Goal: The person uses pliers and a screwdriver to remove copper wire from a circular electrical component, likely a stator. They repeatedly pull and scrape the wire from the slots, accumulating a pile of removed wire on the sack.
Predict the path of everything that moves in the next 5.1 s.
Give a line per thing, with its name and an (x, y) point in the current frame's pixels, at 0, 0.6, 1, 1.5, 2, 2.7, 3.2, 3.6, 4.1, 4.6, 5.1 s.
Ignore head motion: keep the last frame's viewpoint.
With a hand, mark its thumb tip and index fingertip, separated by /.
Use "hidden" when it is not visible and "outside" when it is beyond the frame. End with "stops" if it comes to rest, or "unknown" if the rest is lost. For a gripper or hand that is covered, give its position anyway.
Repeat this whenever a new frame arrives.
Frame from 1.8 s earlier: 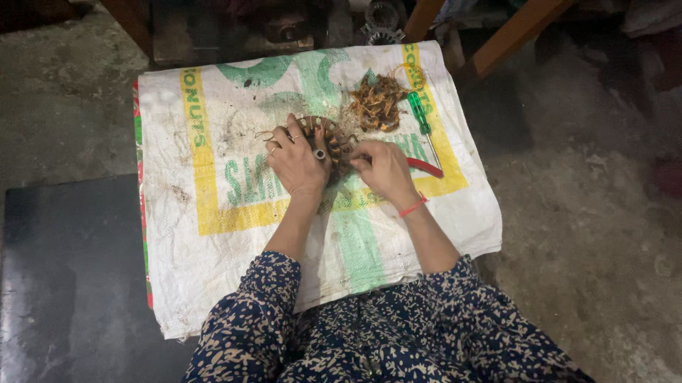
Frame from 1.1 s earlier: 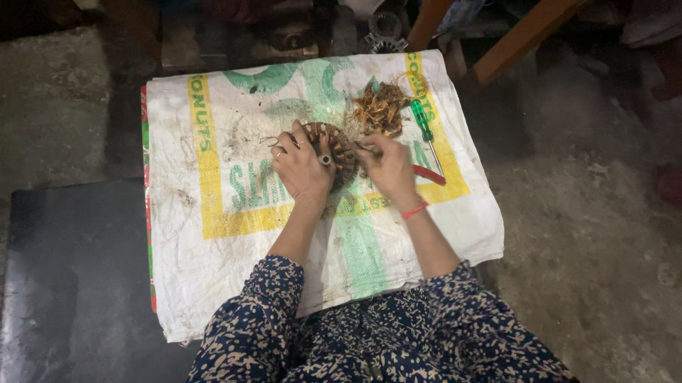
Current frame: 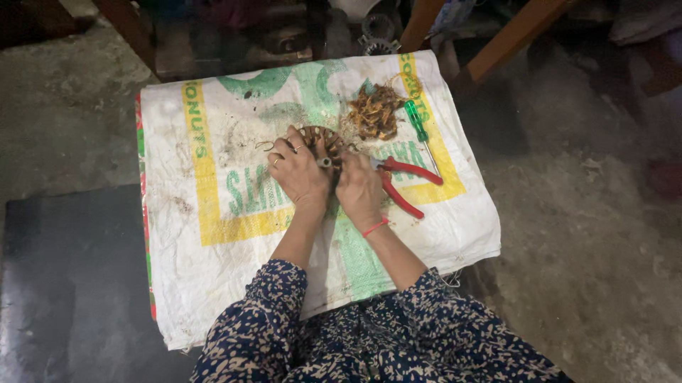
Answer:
left hand: (319, 140)/(287, 126) (318, 143)/(286, 130) (317, 144)/(285, 130) (314, 144)/(282, 130) (318, 145)/(287, 130) (315, 144)/(285, 129) (319, 147)/(295, 123) (327, 139)/(305, 114) (327, 151)/(310, 105) (328, 148)/(311, 125) (331, 149)/(313, 129)
right hand: (349, 166)/(345, 151) (356, 164)/(354, 149) (344, 168)/(345, 154) (346, 169)/(346, 157) (346, 171)/(343, 153) (343, 164)/(342, 153) (350, 161)/(355, 154) (347, 162)/(349, 161) (353, 176)/(358, 176) (349, 151)/(348, 147) (351, 153)/(349, 147)

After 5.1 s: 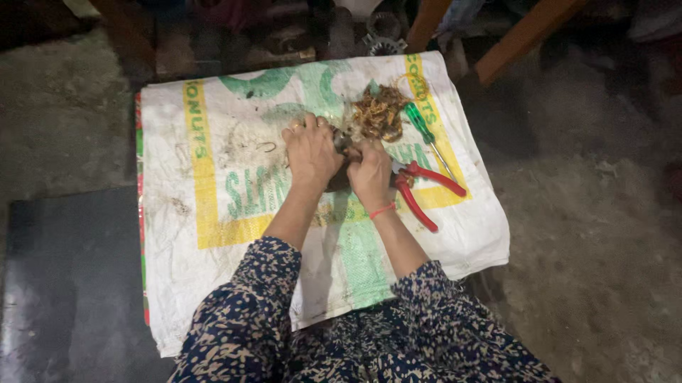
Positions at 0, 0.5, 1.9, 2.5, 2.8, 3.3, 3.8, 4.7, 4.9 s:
right hand: (356, 154)/(354, 147) (365, 162)/(359, 148) (363, 160)/(360, 151) (364, 162)/(357, 149) (353, 137)/(351, 130) (352, 134)/(349, 128) (349, 132)/(345, 122) (357, 146)/(354, 138) (361, 154)/(357, 144)

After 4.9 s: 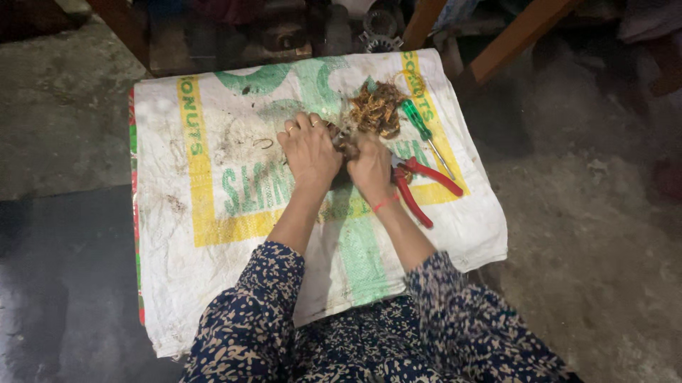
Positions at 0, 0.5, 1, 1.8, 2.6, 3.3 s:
round stator with copper windings: (324, 151) (322, 154) (320, 154) (308, 164) (315, 162) (315, 154)
left hand: (331, 141)/(314, 126) (331, 143)/(311, 126) (319, 147)/(294, 124) (325, 163)/(269, 122) (335, 169)/(287, 121) (320, 152)/(296, 123)
right hand: (357, 154)/(353, 143) (357, 156)/(351, 145) (349, 177)/(346, 175) (355, 163)/(359, 152) (358, 158)/(362, 151) (345, 153)/(345, 146)

